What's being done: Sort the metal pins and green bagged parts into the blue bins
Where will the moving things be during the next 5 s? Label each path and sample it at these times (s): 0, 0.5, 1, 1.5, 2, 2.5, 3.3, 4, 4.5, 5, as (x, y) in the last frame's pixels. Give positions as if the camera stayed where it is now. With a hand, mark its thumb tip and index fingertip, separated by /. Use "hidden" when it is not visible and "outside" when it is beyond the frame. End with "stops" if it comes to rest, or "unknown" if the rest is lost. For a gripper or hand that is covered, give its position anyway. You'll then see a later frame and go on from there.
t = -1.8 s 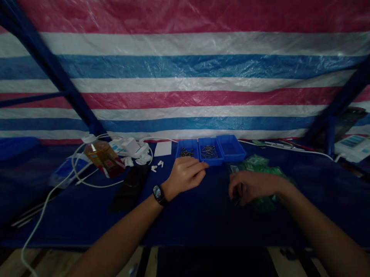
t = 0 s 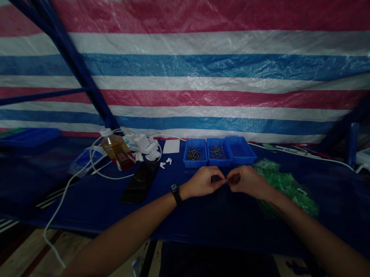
blue bin of dark metal pins: (195, 153) (195, 153) (195, 153) (195, 153) (195, 153) (195, 153) (195, 153) (195, 153) (197, 143) (195, 146)
left hand: (225, 182)/(226, 182) (222, 174)/(220, 176) (212, 154)/(216, 149) (207, 159)/(212, 157) (246, 236)/(236, 216) (243, 212)/(231, 209) (224, 148)/(218, 156) (204, 156)/(201, 157) (209, 160)/(205, 162) (211, 161)/(204, 161)
right hand: (231, 188)/(225, 186) (234, 189)/(227, 187) (227, 188)/(221, 183) (224, 198)/(216, 197) (226, 190)/(217, 188) (232, 189)/(224, 185) (239, 189)/(233, 186) (233, 141)/(230, 140) (230, 163)/(227, 148) (230, 162)/(226, 145)

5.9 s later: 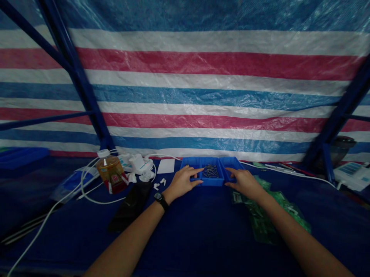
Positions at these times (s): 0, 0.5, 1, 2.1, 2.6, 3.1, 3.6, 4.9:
small green parts bag: (237, 197) (237, 197) (237, 197) (237, 197) (235, 194) (229, 157) (225, 169) (225, 169)
left hand: (202, 181)/(203, 172) (197, 181)/(202, 175) (193, 182)/(196, 182) (201, 178)/(200, 175) (213, 187)/(211, 188) (210, 184)/(209, 186) (210, 184)/(208, 187) (210, 186)/(208, 189)
right hand: (227, 183)/(224, 169) (227, 185)/(226, 181) (224, 182)/(223, 179) (243, 190)/(239, 178) (241, 201)/(233, 194) (233, 162)/(230, 159) (251, 181)/(250, 174) (256, 181)/(260, 178)

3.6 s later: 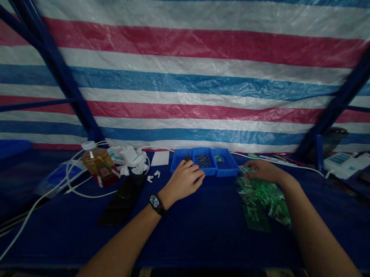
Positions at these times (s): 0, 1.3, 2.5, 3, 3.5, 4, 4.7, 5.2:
small green parts bag: (245, 170) (250, 173) (220, 155) (220, 157) (222, 152) (220, 158) stops
right hand: (245, 172)/(244, 165) (250, 171)/(254, 169) (217, 151)/(217, 148) (222, 161)/(221, 152) (224, 147)/(225, 142) (218, 150)/(219, 147) (224, 163)/(216, 155) (224, 160)/(214, 151)

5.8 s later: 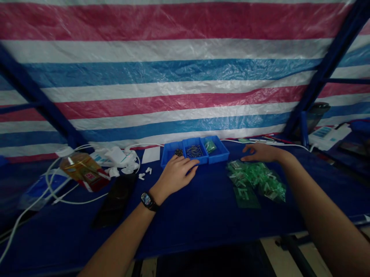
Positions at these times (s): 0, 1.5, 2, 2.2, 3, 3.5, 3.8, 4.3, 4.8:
small green parts bag: (233, 167) (233, 167) (231, 165) (233, 144) (209, 147) stops
left hand: (196, 167)/(199, 163) (185, 162)/(188, 161) (185, 161)/(189, 160) (184, 161)/(187, 160) (185, 164)/(188, 163) (186, 163)/(189, 162) (187, 164)/(190, 163) (186, 164)/(190, 163) (184, 162)/(188, 162)
right hand: (242, 160)/(243, 154) (240, 154)/(243, 152) (231, 168)/(235, 164) (231, 144)/(237, 147) (244, 146)/(246, 143) (210, 152)/(213, 151) (213, 146)/(216, 141) (212, 143)/(212, 142) (214, 140)/(215, 144)

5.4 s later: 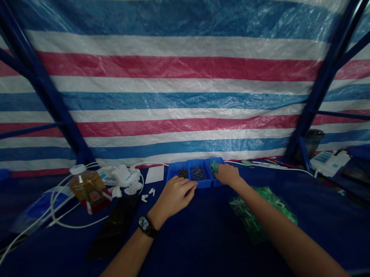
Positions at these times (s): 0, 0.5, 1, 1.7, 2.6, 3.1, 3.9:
small green parts bag: (237, 205) (237, 205) (237, 205) (237, 205) (237, 205) (237, 205) (228, 190)
left hand: (194, 187)/(198, 186) (196, 189)/(200, 187) (198, 182)/(198, 180) (195, 183)/(199, 179) (197, 185)/(198, 182) (199, 183)/(200, 177) (193, 180)/(195, 179)
right hand: (216, 173)/(219, 171) (216, 173)/(219, 173) (216, 172)/(217, 165) (214, 173)/(212, 169) (230, 164)/(230, 165) (235, 198)/(233, 197) (223, 193)/(226, 190)

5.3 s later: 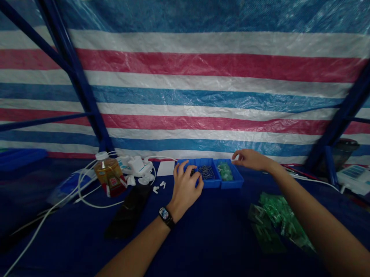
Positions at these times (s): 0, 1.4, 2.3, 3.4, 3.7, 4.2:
bright green parts bag: (269, 202) (266, 207) (226, 171) stops
green parts bag: hidden hidden (268, 202) (265, 204) (253, 198) (244, 203)
right hand: (233, 163)/(233, 162) (259, 222)/(248, 202) (224, 171)/(224, 168) (264, 203)/(263, 194) (259, 192)/(255, 183) (258, 181)/(257, 181)

